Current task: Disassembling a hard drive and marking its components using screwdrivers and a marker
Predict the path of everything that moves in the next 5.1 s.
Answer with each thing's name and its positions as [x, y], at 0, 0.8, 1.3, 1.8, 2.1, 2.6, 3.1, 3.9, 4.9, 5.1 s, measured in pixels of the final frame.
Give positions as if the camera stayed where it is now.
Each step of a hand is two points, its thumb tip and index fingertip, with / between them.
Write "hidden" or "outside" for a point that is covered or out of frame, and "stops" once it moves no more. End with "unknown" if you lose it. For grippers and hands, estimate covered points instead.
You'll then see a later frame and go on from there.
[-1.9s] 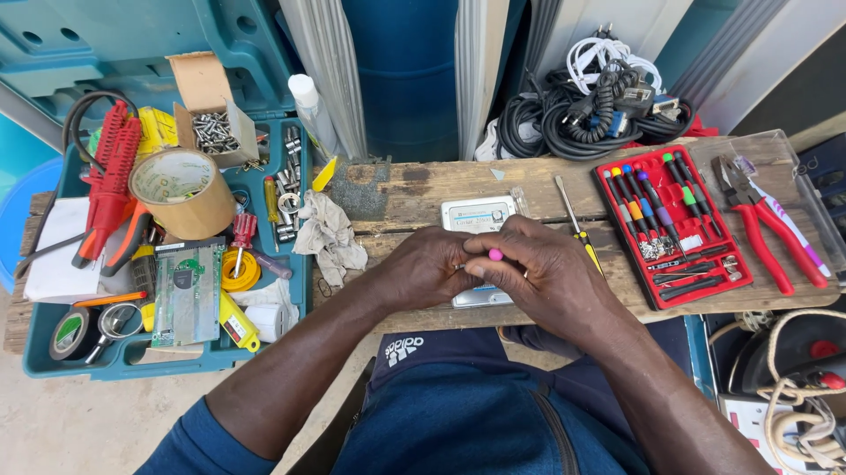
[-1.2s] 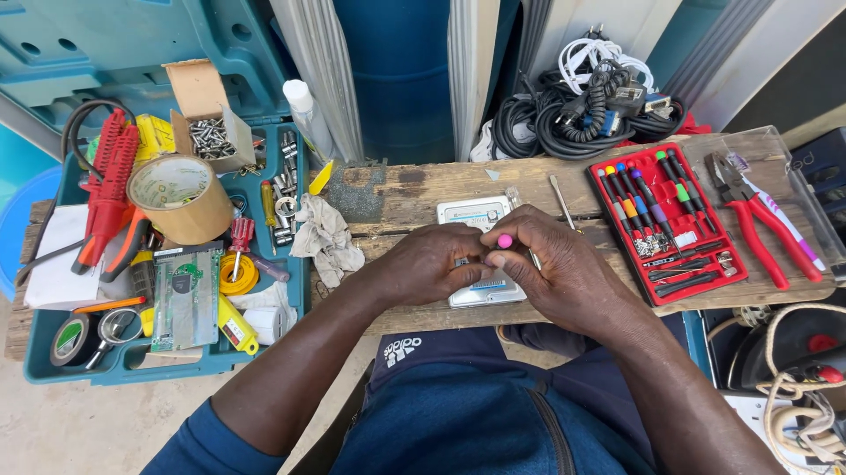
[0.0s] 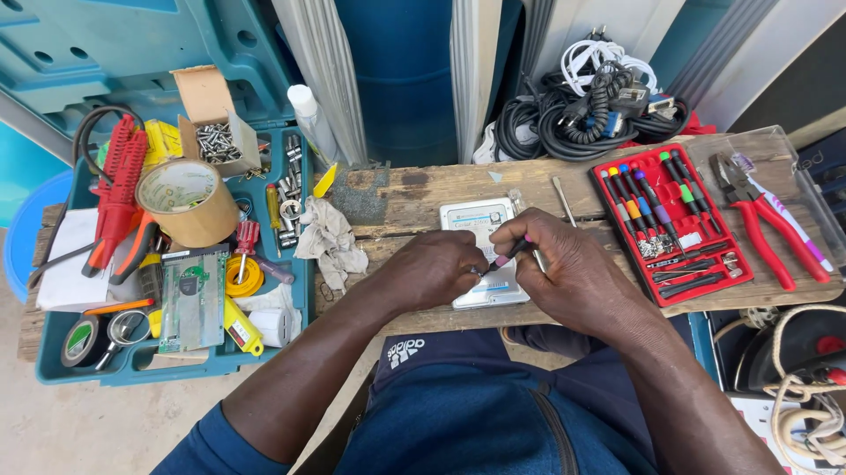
pink-capped precision screwdriver: [508, 255] [589, 248] [535, 254] [550, 251] [504, 269] [500, 267] [685, 238] [704, 244] [612, 264] [596, 268]
left hand: [477, 278]/[478, 274] [484, 271]/[473, 274] [481, 276]/[474, 280] [482, 269]/[474, 271] [478, 263]/[471, 270] [471, 257]/[472, 245] [506, 294]/[508, 247] [519, 293]/[500, 232] [513, 294]/[505, 252] [511, 293]/[482, 255]
right hand: [520, 254]/[498, 248] [592, 251]/[602, 232] [540, 252]/[548, 219] [546, 264]/[530, 242] [488, 274]/[488, 268] [495, 268]/[498, 271] [667, 237]/[662, 248] [682, 238]/[678, 239] [590, 260]/[586, 250] [575, 261]/[571, 252]

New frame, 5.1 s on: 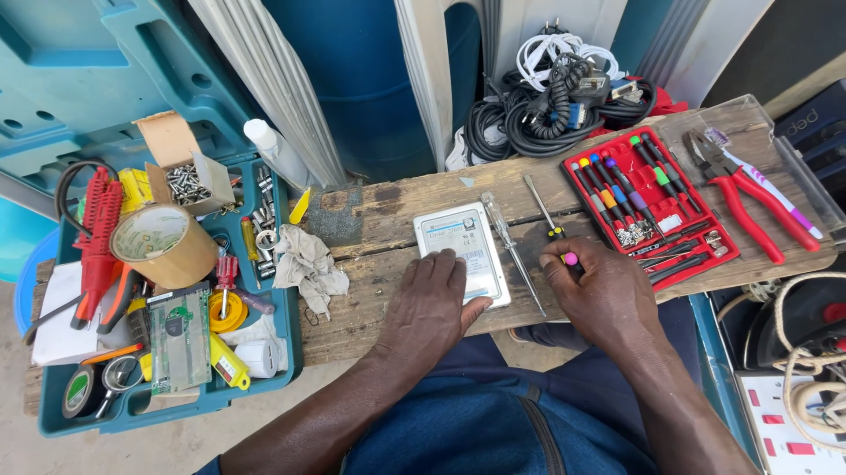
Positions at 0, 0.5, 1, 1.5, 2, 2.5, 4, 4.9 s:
pink-capped precision screwdriver: [572, 265] [546, 292] [557, 283] [554, 261] [547, 251] [548, 236] hidden [563, 212]
silver hard drive: [461, 257] [465, 257] [465, 250] [468, 228] [463, 224] [467, 219] [411, 266] [444, 271]
clear-handled tester screwdriver: [512, 251] [512, 251] [512, 251] [512, 251] [512, 251] [512, 251] [512, 251] [506, 233]
left hand: [491, 300]/[460, 263] [493, 335]/[453, 259] [484, 303]/[456, 238] [466, 223]/[463, 210] [440, 195]/[451, 212] [420, 202]/[445, 201] [424, 242]/[420, 186] [473, 318]/[459, 252]
right hand: [550, 261]/[547, 252] [529, 290]/[522, 277] [520, 294]/[511, 265] [491, 249]/[507, 228] [494, 233]/[507, 219] [502, 224]/[511, 210] [575, 223]/[556, 205] [502, 253]/[514, 236]

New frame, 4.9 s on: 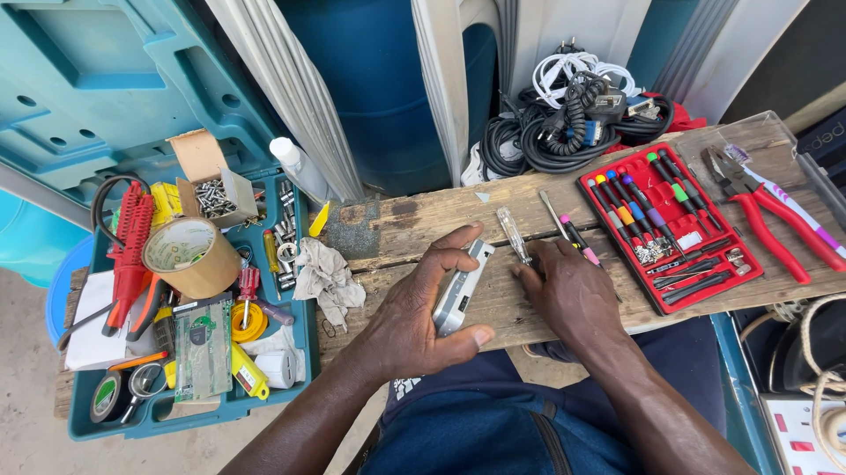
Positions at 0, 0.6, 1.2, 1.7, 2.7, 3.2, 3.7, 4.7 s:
silver hard drive: [460, 286] [469, 311] [473, 313] [475, 319] [482, 314] [458, 300] [441, 287] [431, 293]
clear-handled tester screwdriver: [521, 249] [587, 224] [616, 291] [522, 290] [577, 257] [664, 211] [506, 298] [538, 345]
green hard drive circuit board: hidden hidden hidden hidden hidden [477, 313] [458, 267] [451, 269]
left hand: [488, 333]/[475, 268] [497, 389]/[496, 289] [506, 384]/[496, 300] [507, 386]/[511, 290] [507, 375]/[507, 301] [483, 332]/[475, 275] [460, 274]/[442, 236] [398, 235]/[402, 228]
right hand: [515, 267]/[528, 251] [573, 240]/[603, 183] [573, 319]/[572, 278] [499, 296]/[479, 261] [505, 237]/[477, 198] [585, 178]/[552, 162] [464, 311]/[470, 300] [488, 310]/[491, 302]

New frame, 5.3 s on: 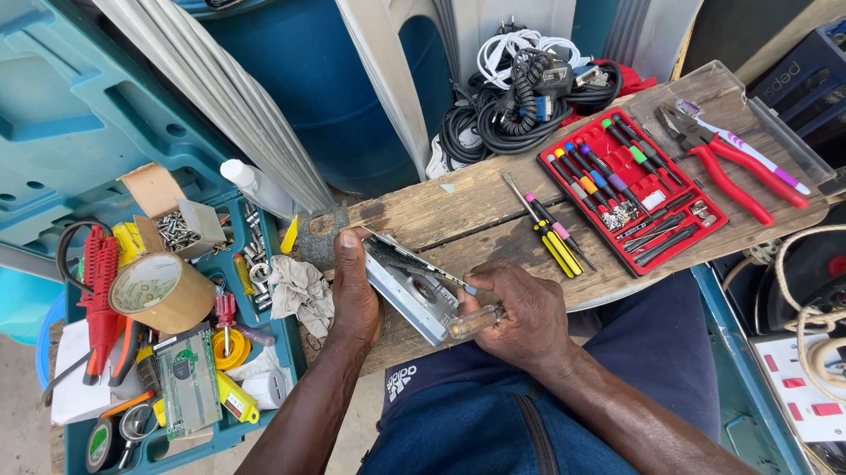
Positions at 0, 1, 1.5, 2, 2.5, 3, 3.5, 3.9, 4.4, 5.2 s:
silver hard drive: [410, 290] [440, 344] [442, 346] [445, 345] [447, 326] [450, 328] [440, 318] stops
clear-handled tester screwdriver: [476, 321] [509, 200] [496, 184] [485, 192] [480, 188] [482, 199] [511, 264] [507, 268] [539, 267] [528, 259]
green hard drive circuit board: [420, 263] [447, 337] [451, 340] [453, 339] [447, 321] [450, 323] [436, 279] [424, 248] [468, 248] [444, 258]
grey foam pad with cutouts: hidden hidden hidden hidden hidden hidden hidden hidden [486, 219] [494, 246]
left hand: [344, 242]/[369, 236] [404, 285]/[447, 266] [414, 293]/[462, 273] [419, 289]/[456, 273] [442, 270]/[442, 265] [449, 268]/[457, 267] [403, 229]/[411, 232] [375, 209]/[383, 212] [418, 260]/[432, 252] [398, 272]/[379, 227]
right hand: [460, 288]/[469, 281] [508, 163]/[489, 169] [480, 158]/[483, 162] [464, 167]/[471, 170] [471, 172]/[466, 181] [471, 181]/[471, 190] [484, 249]/[489, 264] [481, 245]/[484, 255] [550, 197]/[497, 233] [504, 241]/[499, 236]

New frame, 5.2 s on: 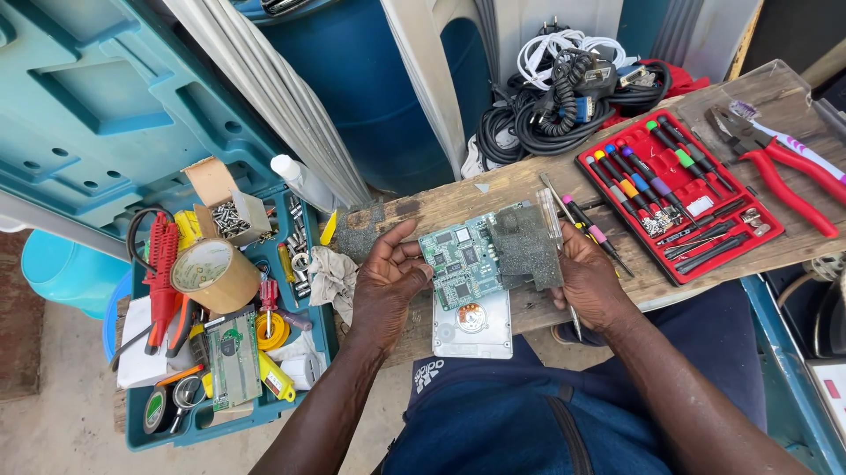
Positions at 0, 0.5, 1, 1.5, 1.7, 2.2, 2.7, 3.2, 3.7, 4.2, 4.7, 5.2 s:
clear-handled tester screwdriver: [562, 261] [559, 262] [558, 256] [564, 234] [556, 252] [561, 251] [578, 253] [592, 251] [616, 246] [609, 249] [598, 253] [586, 265]
green hard drive circuit board: [476, 256] [474, 257] [477, 254] [465, 267] [465, 267] [460, 255] [458, 256] [457, 255] [451, 241] [439, 237] [212, 356] [233, 365]
grey foam pad with cutouts: [527, 247] [525, 253] [528, 248] [511, 248] [507, 241] [506, 231] [519, 226] [536, 220] [555, 218] [549, 226] [551, 233] [547, 234]
left hand: [431, 267]/[415, 223] [433, 268]/[430, 233] [454, 279]/[450, 256] [443, 265]/[449, 249] [441, 264]/[447, 247] [435, 260]/[437, 246] [435, 260]/[437, 245] [433, 258]/[435, 244] [425, 261]/[420, 240] [421, 259]/[409, 237] [198, 396]/[172, 375] [212, 397]/[195, 382]
right hand: [538, 241]/[533, 236] [529, 248]/[531, 237] [532, 246]/[534, 235] [535, 235]/[544, 222] [512, 263]/[530, 238] [523, 245]/[533, 235] [549, 234]/[556, 228] [568, 226]/[576, 221] [593, 227]/[605, 212] [586, 232]/[598, 213] [573, 231]/[588, 221] [560, 236]/[577, 210]

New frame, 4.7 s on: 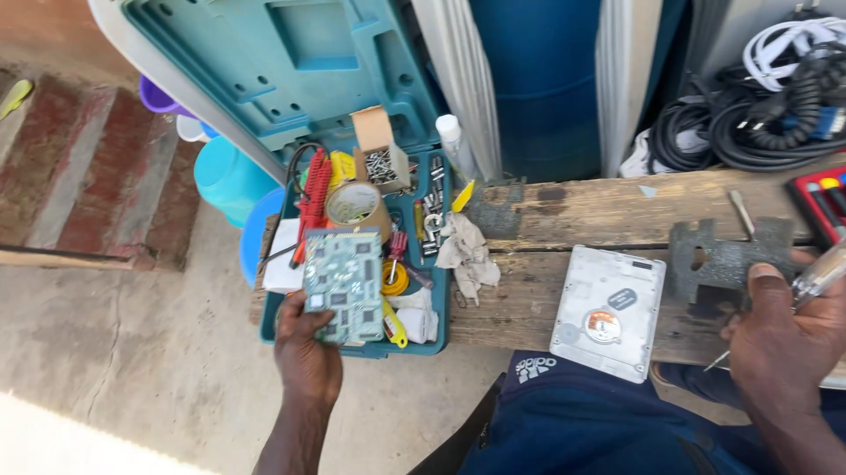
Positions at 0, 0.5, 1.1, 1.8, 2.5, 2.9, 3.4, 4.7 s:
clear-handled tester screwdriver: [793, 298] [766, 308] [782, 294] [800, 311] outside outside outside [764, 124]
green hard drive circuit board: [342, 285] [351, 298] [360, 302] stops
grey foam pad with cutouts: [730, 260] [720, 259] [721, 262] [710, 301] [753, 280] [801, 280] [801, 144] [707, 97]
left hand: [328, 317]/[311, 292] [333, 321]/[322, 303] [333, 314]/[321, 302] [670, 308]/[681, 287] [640, 278]/[652, 256] [583, 268]/[575, 240] [580, 302]/[574, 260] [496, 227]/[491, 232]
right hand: [763, 265]/[790, 257] [741, 266]/[772, 241] [749, 262]/[768, 249] [760, 285]/[753, 258] [781, 292]/[802, 272] [835, 298]/outside [835, 143]/outside [706, 141]/[712, 133]

